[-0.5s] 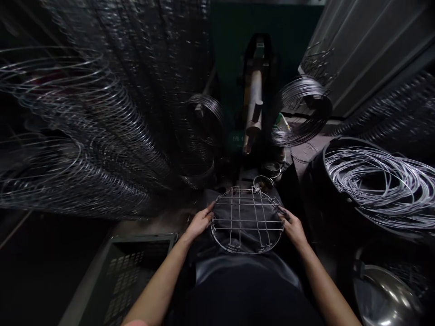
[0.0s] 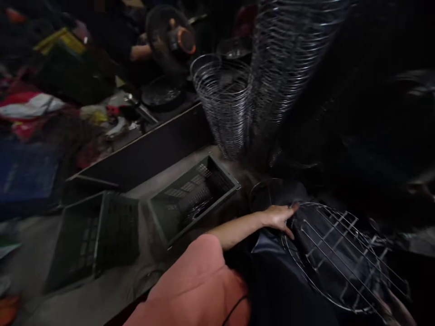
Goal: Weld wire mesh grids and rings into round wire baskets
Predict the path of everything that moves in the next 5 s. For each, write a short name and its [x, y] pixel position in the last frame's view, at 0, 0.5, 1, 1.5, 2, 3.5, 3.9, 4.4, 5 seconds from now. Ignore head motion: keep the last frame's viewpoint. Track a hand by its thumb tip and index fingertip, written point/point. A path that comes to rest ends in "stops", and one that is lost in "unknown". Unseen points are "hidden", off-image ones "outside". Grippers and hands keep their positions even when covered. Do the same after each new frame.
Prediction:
wire grid basket frame: [343, 256] [326, 259] [332, 262] [330, 263] [330, 266] [343, 270] [343, 270] [343, 270] [333, 262]
wire ring: [336, 258] [319, 259] [330, 265] [327, 264] [327, 266] [338, 269] [338, 269] hidden hidden
round wire grid with parallel bars: hidden hidden hidden hidden hidden [251, 184] [351, 184] [328, 251] [315, 245]
small metal hand tool: [385, 311] [382, 311] [379, 312] [367, 316] [367, 311] hidden outside outside outside
left hand: [293, 237]/[298, 201] [284, 239]/[298, 206] [283, 238]/[301, 208] [279, 240]/[293, 204] [281, 242]/[296, 205] [273, 178]/[270, 169] [337, 159]/[326, 152] [343, 218]/[338, 204] [317, 214]/[323, 207]

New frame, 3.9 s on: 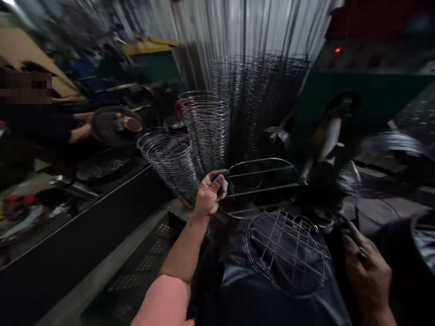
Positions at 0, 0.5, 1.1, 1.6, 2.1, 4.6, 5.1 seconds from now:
wire grid basket frame: [285, 252] [285, 252] [284, 252] [284, 253] [283, 252] [282, 242] [282, 242]
round wire grid with parallel bars: [262, 188] [289, 247] [283, 248] [284, 250] [283, 249] [285, 236] [285, 236]
small metal hand tool: [358, 246] [354, 262] [339, 262] [337, 261] [339, 269] hidden hidden
left hand: [225, 178]/[227, 176] [265, 212]/[264, 205] [259, 219]/[263, 212] [260, 218]/[264, 212] [259, 222]/[259, 215] [174, 177]/[174, 176] [183, 177]/[183, 180]
right hand: [348, 243]/[348, 227] [342, 252]/[336, 244] [331, 253]/[324, 245] [329, 253]/[321, 244] [327, 261]/[323, 248] unknown

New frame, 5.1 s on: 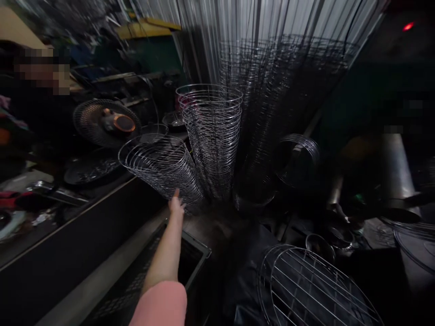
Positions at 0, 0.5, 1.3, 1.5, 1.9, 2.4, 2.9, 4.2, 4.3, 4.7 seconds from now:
wire grid basket frame: [314, 294] [314, 294] [317, 323] [301, 276] [263, 256] outside outside outside stops
round wire grid with parallel bars: [321, 290] [321, 290] [322, 321] [306, 276] [311, 294] [319, 321] outside [319, 325] stops
wire ring: hidden hidden hidden hidden hidden outside outside outside outside [322, 325]
left hand: [182, 191]/[182, 192] [289, 241]/[292, 227] [301, 273]/[298, 248] [291, 270]/[288, 245] [285, 257]/[284, 238] [291, 266]/[286, 246] [290, 274]/[284, 252] [269, 257]/[273, 255] [271, 260]/[273, 256] [281, 275]/[279, 258]

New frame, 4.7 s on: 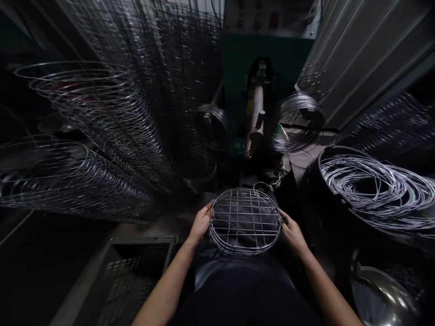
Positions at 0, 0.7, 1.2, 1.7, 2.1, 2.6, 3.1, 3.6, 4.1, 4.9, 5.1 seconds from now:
wire grid basket frame: [245, 223] [245, 221] [244, 221] [245, 221] [247, 223] [241, 237] [244, 244] [234, 180] [241, 178] [245, 177] [246, 175]
round wire grid with parallel bars: [245, 220] [245, 220] [245, 219] [245, 220] [247, 222] [241, 237] [241, 248] [233, 188] [241, 184] [244, 182] [245, 180]
wire ring: [245, 219] [245, 220] [245, 219] [245, 220] [247, 222] [241, 237] [241, 248] [233, 188] [241, 184] [244, 182] [245, 180]
small metal hand tool: hidden hidden hidden [290, 206] [293, 215] [293, 218] [292, 230] [268, 198] [252, 182] [251, 184] [250, 180]
left hand: [218, 208]/[218, 201] [212, 223]/[214, 210] [219, 240]/[212, 209] [215, 202]/[214, 182] [258, 195]/[258, 193] [249, 211]/[251, 200] [244, 228]/[248, 192] [234, 190]/[237, 162] [238, 189]/[241, 164] [241, 188]/[241, 163] [241, 183]/[241, 158]
right hand: [278, 218]/[274, 209] [276, 222]/[273, 213] [276, 225]/[272, 216] [286, 207]/[285, 203] [295, 209]/[294, 208] [294, 212]/[293, 211] [286, 226]/[284, 223] [264, 203]/[259, 201] [248, 186]/[244, 182] [251, 188]/[245, 185] [251, 182]/[246, 180]

